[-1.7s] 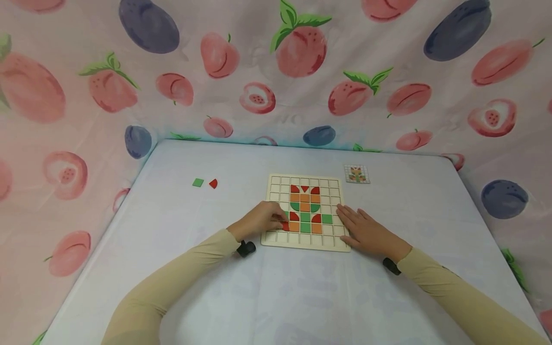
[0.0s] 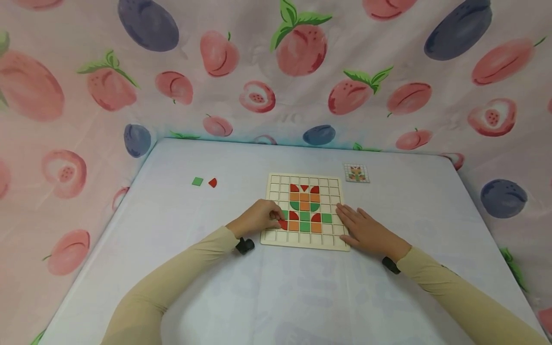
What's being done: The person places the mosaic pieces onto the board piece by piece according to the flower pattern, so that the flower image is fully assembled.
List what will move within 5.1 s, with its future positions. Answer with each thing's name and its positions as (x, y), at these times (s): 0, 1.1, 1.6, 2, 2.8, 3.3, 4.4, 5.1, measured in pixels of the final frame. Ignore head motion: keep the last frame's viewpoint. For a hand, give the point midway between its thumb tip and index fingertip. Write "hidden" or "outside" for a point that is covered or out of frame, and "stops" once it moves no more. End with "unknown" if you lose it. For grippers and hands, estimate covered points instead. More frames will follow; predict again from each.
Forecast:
red quarter-circle mosaic piece: (213, 182) (213, 182) (213, 182) (215, 182) (216, 182) (239, 184) (305, 213) (324, 226)
left hand: (283, 223) (217, 179) (216, 183) (216, 184) (217, 184) (239, 186) (304, 216) (323, 228)

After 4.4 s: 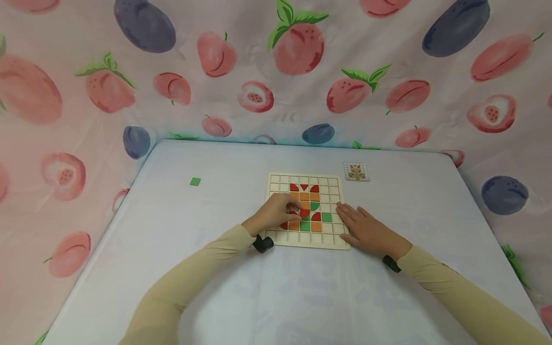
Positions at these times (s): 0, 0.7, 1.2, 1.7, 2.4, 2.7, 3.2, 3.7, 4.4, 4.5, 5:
red quarter-circle mosaic piece: (304, 213) (323, 226) stops
left hand: (304, 215) (323, 227) (326, 229) (327, 228) (325, 227) (320, 224) (275, 192) (220, 174) (197, 180) stops

